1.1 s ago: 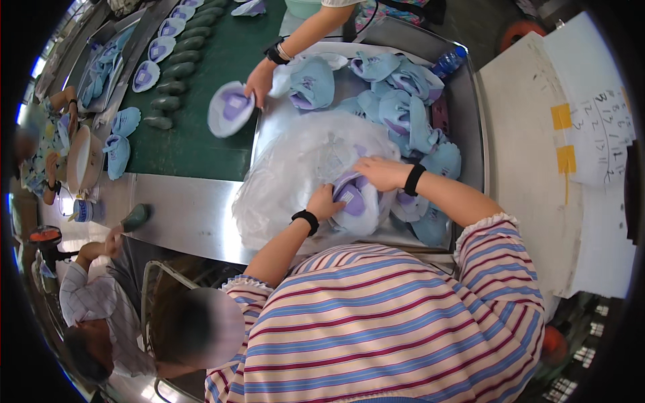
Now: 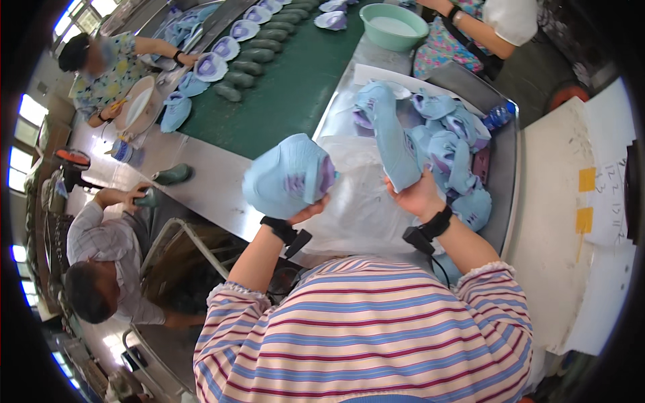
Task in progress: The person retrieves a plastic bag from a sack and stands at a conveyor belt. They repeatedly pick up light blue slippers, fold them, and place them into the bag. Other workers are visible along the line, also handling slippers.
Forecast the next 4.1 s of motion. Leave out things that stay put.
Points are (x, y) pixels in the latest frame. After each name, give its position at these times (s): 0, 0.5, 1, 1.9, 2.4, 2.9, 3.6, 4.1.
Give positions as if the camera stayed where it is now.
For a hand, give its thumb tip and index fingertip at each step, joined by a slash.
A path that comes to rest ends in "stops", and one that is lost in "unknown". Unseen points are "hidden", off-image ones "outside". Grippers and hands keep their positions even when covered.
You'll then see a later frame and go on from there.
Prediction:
translucent plastic bag: (355, 199) (355, 199) (355, 199) (355, 199) (358, 191) (347, 181) (332, 196) (382, 196)
light blue shoe upper with purple laces: (289, 177) (311, 163) hidden hidden hidden hidden hidden hidden
light blue shoe upper with purple laces: (393, 139) (379, 127) (367, 108) (190, 87) stops
left hand: (301, 174)/(319, 174) (312, 153)/(338, 167) (339, 126)/(343, 126) (190, 94)/(197, 96) (292, 195)/(285, 182) (350, 220)/(338, 182) (323, 192)/(331, 174) (367, 238)/(382, 219)
right hand: (415, 157)/(394, 156) (401, 137)/(379, 134) (383, 126)/(382, 116) (399, 131)/(402, 117) (430, 135)/(434, 128) (338, 240)/(339, 236) (334, 226)/(327, 203) (393, 188)/(383, 180)

